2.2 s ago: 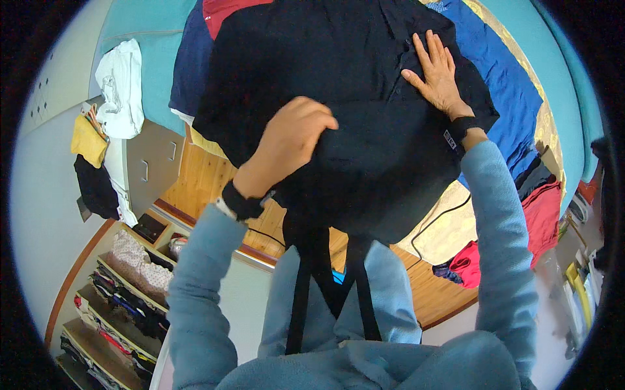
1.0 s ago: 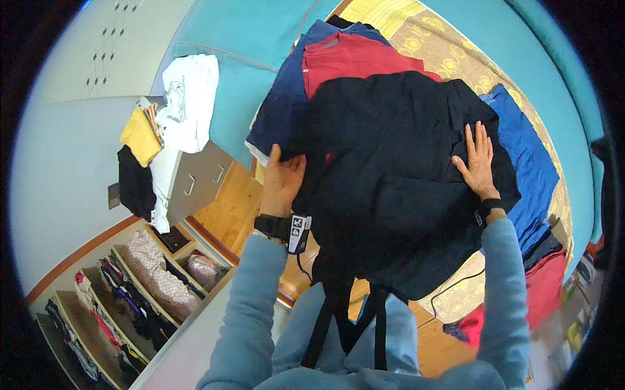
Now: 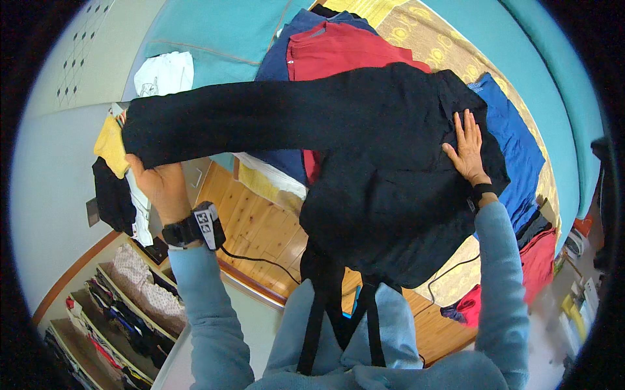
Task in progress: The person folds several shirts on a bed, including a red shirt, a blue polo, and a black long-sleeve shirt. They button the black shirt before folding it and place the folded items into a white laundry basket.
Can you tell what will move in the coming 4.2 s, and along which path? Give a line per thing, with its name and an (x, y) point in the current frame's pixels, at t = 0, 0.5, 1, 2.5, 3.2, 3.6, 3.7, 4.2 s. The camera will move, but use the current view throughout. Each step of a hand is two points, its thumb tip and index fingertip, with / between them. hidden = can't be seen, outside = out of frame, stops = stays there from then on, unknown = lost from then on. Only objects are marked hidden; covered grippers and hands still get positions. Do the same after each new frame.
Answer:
black long-sleeve polo shirt: (391, 168) (406, 172) (407, 177) (452, 200) (405, 175) (415, 176) (410, 176) (427, 180)
left hand: (126, 151)/(136, 123) (414, 248)/(429, 239) (372, 94)/(381, 84) (435, 184)/(438, 178) (428, 274)/(451, 246) (426, 226)/(422, 220) (419, 222)/(414, 216) (433, 118)/(441, 108)
right hand: (443, 142)/(456, 112) (443, 138)/(452, 111) (438, 140)/(449, 112) (477, 310)/(481, 304) (450, 262)/(453, 264) (465, 233)/(468, 226) (440, 233)/(446, 215) (458, 180)/(459, 172)

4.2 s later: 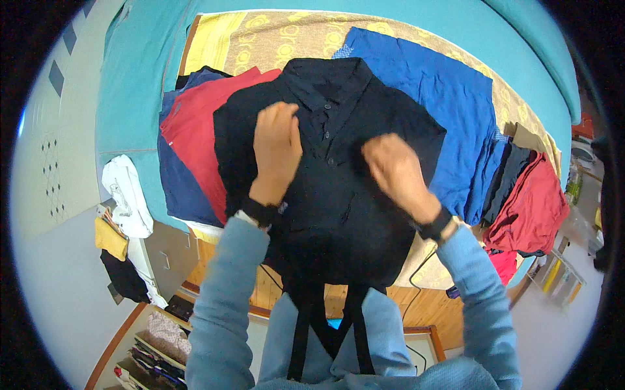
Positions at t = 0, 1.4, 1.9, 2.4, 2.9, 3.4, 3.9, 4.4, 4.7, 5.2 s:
black long-sleeve polo shirt: (330, 180) (324, 192) (327, 199) (326, 226) (326, 233) (324, 222) (327, 179) (324, 186) (325, 187) (328, 190)
left hand: (296, 121)/(298, 105) (257, 253)/(247, 247) (257, 267)/(245, 250) (265, 288)/(260, 274) (257, 310)/(250, 296) (244, 316)/(246, 307) (245, 197)/(246, 188) (258, 256)/(254, 242) (287, 263)/(278, 238) (262, 208)/(254, 206)
right hand: (370, 163)/(366, 153) (413, 227)/(407, 233) (386, 278)/(390, 277) (387, 299)/(384, 291) (398, 311)/(404, 298) (414, 311)/(412, 297) (408, 211)/(415, 215) (403, 254)/(405, 250) (376, 266)/(388, 248) (412, 227)/(411, 232)

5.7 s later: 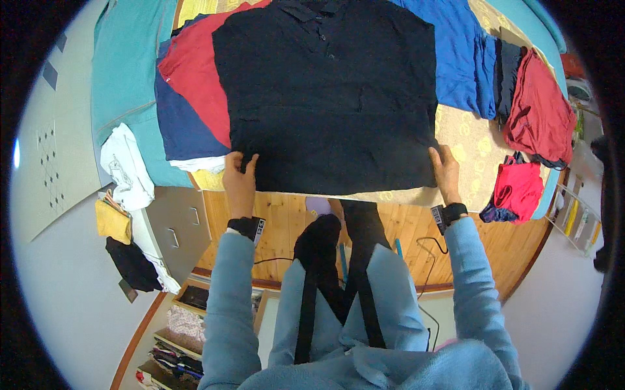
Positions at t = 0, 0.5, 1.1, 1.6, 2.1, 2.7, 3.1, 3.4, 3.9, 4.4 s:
black long-sleeve polo shirt: (330, 102) (332, 108) (339, 155) (331, 80) (334, 84) (345, 69) (346, 84) (341, 85) (352, 79) (329, 72)
left hand: (252, 159)/(237, 156) (246, 180)/(245, 165) (220, 244)/(207, 200) (197, 86)/(205, 82) (265, 65)/(249, 31) (341, 48)/(341, 37) (338, 61)/(335, 51) (352, 74)/(352, 73) (320, 68)/(323, 57) (244, 102)/(253, 76)
right hand: (432, 149)/(436, 151) (435, 166)/(430, 158) (482, 209)/(477, 185) (458, 62)/(438, 55) (411, 62)/(421, 42) (414, 90)/(406, 77) (404, 111)/(377, 75) (402, 118)/(382, 110) (390, 55)/(384, 60) (444, 88)/(438, 70)

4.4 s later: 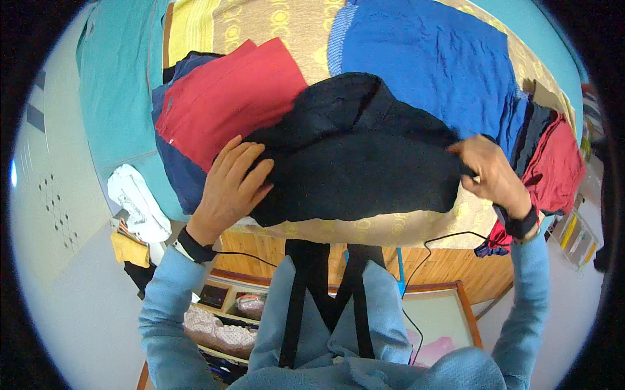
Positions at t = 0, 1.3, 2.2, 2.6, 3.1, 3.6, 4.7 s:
black long-sleeve polo shirt: (352, 161) (356, 165) (350, 179) (348, 154) (353, 159) (359, 157) (344, 153)
left hand: (261, 181)/(271, 161) (261, 169)/(241, 137) (217, 242)/(222, 218) (233, 165)/(233, 145) (359, 102)/(369, 102) (370, 124)/(369, 116) (251, 146)/(234, 135)
right hand: (463, 174)/(462, 159) (463, 200)/(463, 194) (487, 201)/(478, 194) (457, 135)/(441, 119) (429, 162)/(431, 144) (432, 146)/(423, 128) (462, 124)/(473, 110)

